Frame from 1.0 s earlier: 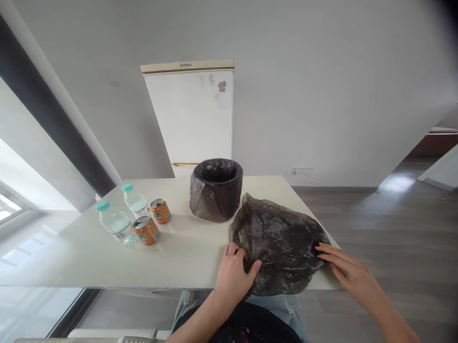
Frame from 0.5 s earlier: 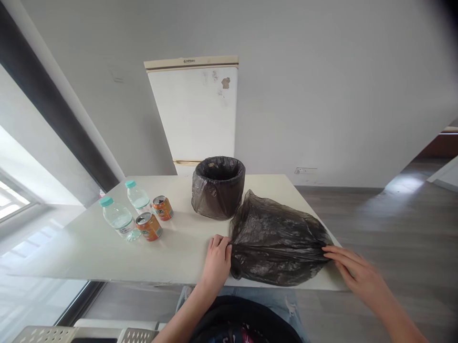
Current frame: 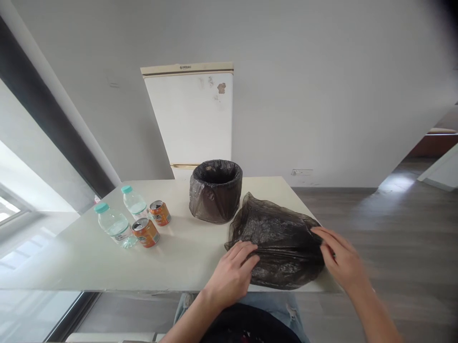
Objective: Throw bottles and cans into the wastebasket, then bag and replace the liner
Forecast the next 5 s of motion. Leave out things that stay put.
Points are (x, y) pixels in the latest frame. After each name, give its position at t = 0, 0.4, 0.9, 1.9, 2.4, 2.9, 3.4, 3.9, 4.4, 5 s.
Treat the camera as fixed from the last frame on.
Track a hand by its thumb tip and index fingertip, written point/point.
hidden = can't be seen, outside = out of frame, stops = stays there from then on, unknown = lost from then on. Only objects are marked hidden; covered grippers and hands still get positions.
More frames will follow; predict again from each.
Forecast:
loose black trash bag: (276, 242) (271, 243) (269, 246) (269, 250) (267, 246) (275, 265) (281, 250) (281, 240) (279, 241) (276, 240)
left hand: (217, 263)/(231, 257) (234, 257)/(228, 232) (226, 263)/(224, 236) (214, 257)/(209, 234) (204, 273)/(206, 253) (188, 288)/(208, 293) (206, 231)/(206, 238) (254, 267)/(245, 228) (250, 261)/(244, 226) (231, 248)/(224, 229)
right hand: (296, 243)/(284, 232) (243, 233)/(242, 217) (246, 238)/(245, 221) (211, 212)/(211, 204) (265, 248)/(259, 242) (295, 291)/(286, 264) (306, 258)/(300, 253) (284, 235)/(282, 232) (250, 257)/(249, 219) (267, 256)/(257, 225)

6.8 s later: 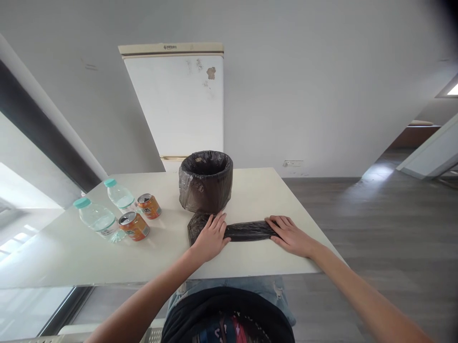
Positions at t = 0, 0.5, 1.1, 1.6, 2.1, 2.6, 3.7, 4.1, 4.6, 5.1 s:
loose black trash bag: (238, 231) (233, 233) (239, 232) (229, 231) (224, 230) (236, 231) (248, 225) (250, 225) (259, 224) (240, 224)
left hand: (202, 238)/(199, 227) (173, 237)/(172, 233) (203, 234)/(198, 220) (240, 232)/(234, 216) (224, 233)/(221, 217) (192, 240)/(192, 222) (184, 245)/(180, 224) stops
right hand: (245, 239)/(236, 221) (245, 238)/(236, 221) (256, 216)/(256, 215) (237, 223)/(229, 213) (236, 225)/(230, 212) (236, 226)/(230, 212) (260, 212)/(263, 212) (269, 215)/(268, 214) (280, 209)/(281, 204) (186, 235)/(185, 220)

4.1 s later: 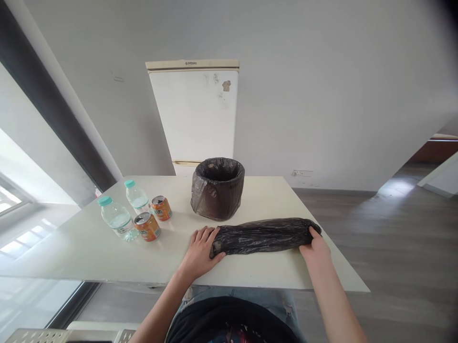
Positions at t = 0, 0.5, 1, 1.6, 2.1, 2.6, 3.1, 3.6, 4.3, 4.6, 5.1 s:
loose black trash bag: (261, 235) (271, 235) (251, 233) (233, 235) (232, 235) (240, 235) (250, 241) (247, 241) (230, 248) (234, 246) (229, 250)
left hand: (193, 253)/(192, 231) (192, 253)/(192, 232) (191, 254)/(192, 231) (194, 255)/(200, 238) (194, 255)/(198, 240) (193, 252)/(197, 235) (196, 258)/(202, 243) (197, 258)/(201, 249) (192, 255)/(198, 247) (195, 261)/(201, 253) (195, 270)/(203, 265)
right hand: (281, 227)/(281, 226) (294, 221)/(295, 216) (196, 241)/(195, 226) (209, 237)/(204, 223) (209, 242)/(207, 225) (235, 236)/(242, 244) (244, 227)/(245, 229) (228, 238)/(231, 226) (202, 271)/(195, 242) (219, 239)/(210, 225) (198, 254)/(191, 237)

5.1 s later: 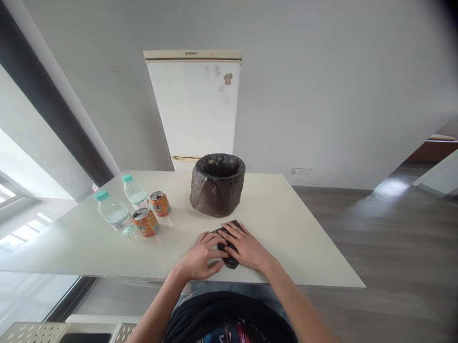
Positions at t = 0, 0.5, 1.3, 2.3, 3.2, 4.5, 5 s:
loose black trash bag: (229, 246) (230, 245) (229, 244) (287, 229) stops
left hand: (194, 265)/(202, 260) (194, 262)/(200, 260) (190, 251)/(194, 250) (190, 248)/(192, 253) (192, 250)/(185, 258) (186, 248)/(182, 257) (186, 247)/(182, 257)
right hand: (197, 249)/(190, 232) (197, 249)/(190, 233) (199, 249)/(192, 232) (253, 235)/(249, 219) (206, 251)/(211, 255) (192, 239)/(205, 233) (192, 238)/(205, 231)

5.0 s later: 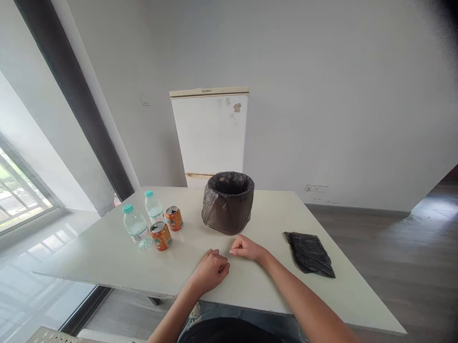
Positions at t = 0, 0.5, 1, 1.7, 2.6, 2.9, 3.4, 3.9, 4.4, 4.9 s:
clear plastic bottle with teal cap: (137, 228) (137, 228) (137, 228) (137, 228) (137, 228) (139, 224) (162, 156) (228, 188) (224, 196) (224, 197)
left hand: (197, 267)/(192, 277) (196, 265)/(194, 275) (194, 271)/(194, 277) (199, 270)/(196, 278) (108, 216)/(87, 211) (114, 216)/(100, 217) (145, 154)/(129, 146) (207, 183)/(204, 173) (202, 195)/(203, 185) (200, 195)/(202, 185)
right hand: (202, 256)/(216, 250) (203, 260)/(214, 255) (202, 267)/(210, 269) (200, 259)/(214, 257) (203, 259)/(216, 252) stops

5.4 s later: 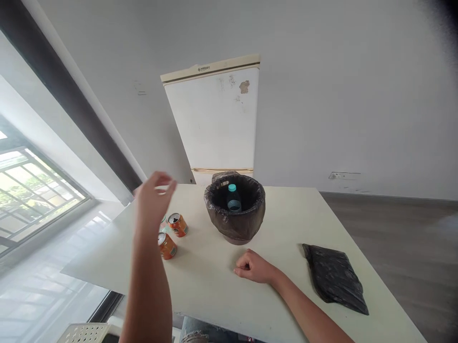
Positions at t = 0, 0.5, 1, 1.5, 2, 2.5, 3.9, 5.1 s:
clear plastic bottle with teal cap: (163, 223) (157, 215) (152, 177) (241, 186) (247, 198) (247, 198) stops
orange soda can: (167, 247) (167, 247) (167, 247) (167, 247) hidden hidden (160, 229) (232, 204)
left hand: (148, 184)/(144, 183) (129, 208)/(120, 201) (123, 180)/(104, 170) (215, 178)/(209, 168) (218, 198)/(220, 190) (216, 198)/(223, 192) (135, 231)/(129, 220) (204, 209)/(203, 197)

